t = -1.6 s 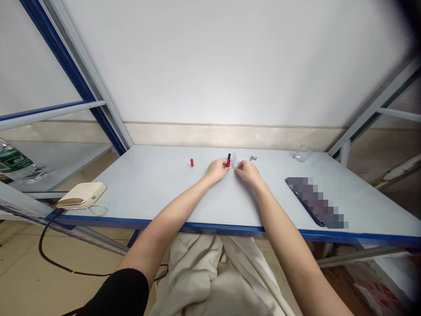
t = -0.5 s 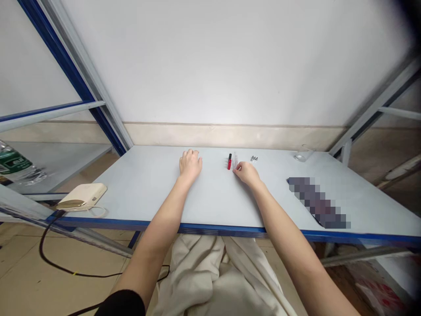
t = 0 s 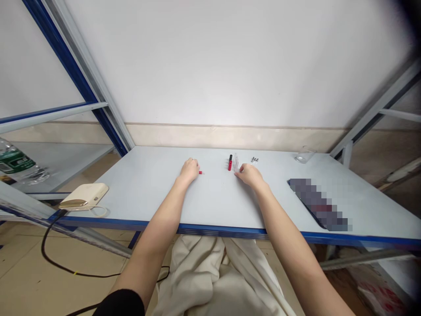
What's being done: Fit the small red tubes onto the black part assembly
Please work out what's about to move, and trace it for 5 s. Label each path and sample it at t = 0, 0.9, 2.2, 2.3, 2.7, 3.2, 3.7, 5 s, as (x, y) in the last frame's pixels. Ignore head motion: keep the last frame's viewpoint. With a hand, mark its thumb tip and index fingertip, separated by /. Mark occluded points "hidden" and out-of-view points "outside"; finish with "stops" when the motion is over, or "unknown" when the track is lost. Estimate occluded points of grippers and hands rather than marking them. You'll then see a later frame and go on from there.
small red tube: (200, 173) (216, 170) (215, 156) (222, 162) (229, 168) (230, 173) (230, 171) (235, 169)
left hand: (197, 167)/(199, 169) (217, 159)/(213, 172) (216, 154)/(214, 155) (223, 162)/(219, 162) (231, 172)/(229, 172) (232, 176)/(229, 174) (231, 174)/(233, 169) (234, 167)/(234, 166)
right hand: (237, 174)/(240, 172) (219, 165)/(221, 174) (230, 169)/(231, 169) (236, 172)/(237, 172) (239, 175)/(239, 175) (236, 176)/(237, 175) (236, 175)/(237, 175) (240, 176)/(238, 177)

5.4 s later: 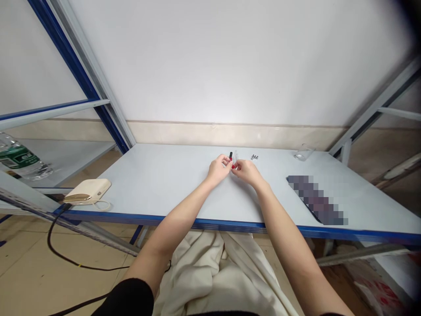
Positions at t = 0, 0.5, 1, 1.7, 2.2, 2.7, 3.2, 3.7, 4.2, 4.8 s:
small red tube: (234, 167) (220, 155) (197, 159) stops
left hand: (232, 164)/(231, 163) (223, 160)/(219, 163) (197, 164)/(196, 165) (196, 164)/(193, 165) (226, 163)/(228, 164) (227, 169)/(232, 160) (228, 167)/(230, 166) (229, 163)/(230, 163) (230, 162)/(230, 163) (229, 161)/(232, 157)
right hand: (233, 169)/(234, 170) (228, 169)/(224, 162) (231, 165)/(229, 165) (240, 169)/(242, 167) (235, 168)/(238, 167) (235, 167)/(237, 167) (235, 167)/(237, 167) (238, 168)/(238, 168) (239, 168)/(238, 168) (237, 168)/(234, 168)

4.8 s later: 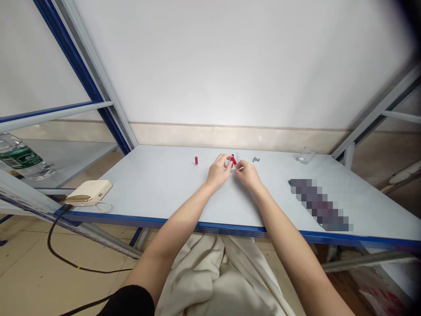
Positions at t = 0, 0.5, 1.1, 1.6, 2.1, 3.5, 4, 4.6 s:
small red tube: (234, 162) (234, 163) (231, 163) (204, 160) stops
left hand: (231, 163)/(234, 159) (230, 164)/(234, 159) (217, 153)/(220, 150) (181, 157)/(180, 155) (185, 158)/(183, 156) (231, 170)/(234, 162) (229, 168)/(231, 167) (229, 167)/(230, 169)
right hand: (239, 170)/(235, 170) (234, 168)/(235, 165) (230, 169)/(231, 168) (207, 168)/(207, 167) (202, 167)/(202, 167) (237, 168)/(240, 167) stops

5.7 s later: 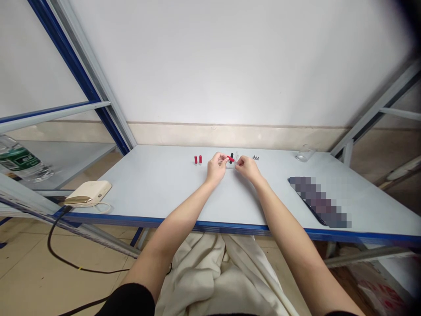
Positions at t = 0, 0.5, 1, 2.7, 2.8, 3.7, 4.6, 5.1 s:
small red tube: (230, 159) (229, 160) (232, 160) (204, 158) stops
left hand: (228, 159)/(227, 160) (229, 161)/(230, 161) (229, 161)/(231, 157) (198, 155)/(199, 150) (205, 156)/(207, 150) (231, 161)/(232, 157) (225, 162)/(224, 161) (223, 161)/(222, 160)
right hand: (239, 167)/(237, 166) (239, 167)/(238, 168) (234, 164)/(233, 163) (215, 164)/(214, 165) (225, 166)/(227, 169) (235, 165)/(237, 164) (237, 166)/(236, 166) (236, 169)/(234, 169)

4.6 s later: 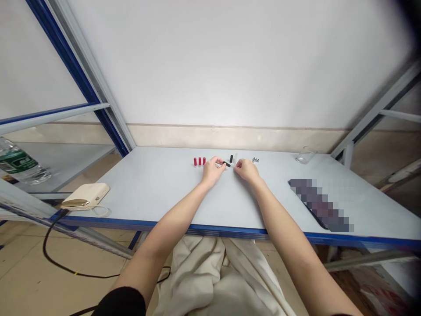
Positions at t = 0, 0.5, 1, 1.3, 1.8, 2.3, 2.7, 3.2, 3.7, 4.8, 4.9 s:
small black tube: (228, 164) (226, 161) (227, 162) (226, 163) (230, 165) (228, 167) (225, 166) (211, 162) stops
left hand: (225, 165)/(224, 163) (223, 163)/(222, 162) (223, 162)/(221, 161) (223, 163)/(223, 161) (228, 167)/(230, 162) (225, 165)/(225, 165) (223, 163)/(223, 162) (199, 150)/(200, 154) (205, 153)/(207, 155) (227, 170)/(229, 165) (227, 169)/(229, 160)
right hand: (237, 168)/(237, 168) (236, 171)/(234, 171) (236, 171)/(234, 171) (236, 171)/(234, 171) (232, 171)/(233, 170) (231, 171)/(231, 170) (228, 172)/(227, 170) (213, 169)/(213, 168) (214, 167)/(215, 166) (230, 168)/(232, 168) (229, 170)/(231, 170)

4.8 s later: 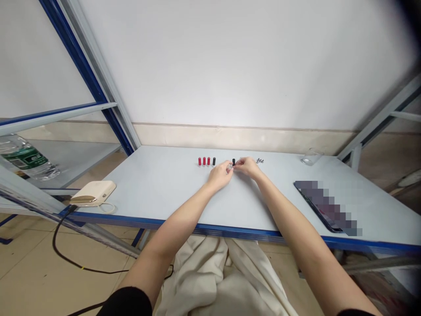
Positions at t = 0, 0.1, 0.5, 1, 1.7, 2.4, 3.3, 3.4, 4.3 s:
small black tube: (234, 162) (232, 164) (231, 169) (233, 161) (233, 166) (226, 161) stops
left hand: (231, 170)/(234, 165) (231, 169)/(233, 160) (228, 169)/(231, 167) (228, 162)/(230, 159) (231, 166)/(232, 164) (221, 162)/(222, 163) (226, 170)/(226, 172) (226, 170)/(226, 172) (226, 170)/(226, 155)
right hand: (234, 168)/(236, 168) (233, 170)/(235, 171) (233, 172)/(234, 174) (237, 170)/(236, 171) (233, 169)/(232, 166) (225, 168)/(228, 167) (237, 167)/(236, 168) stops

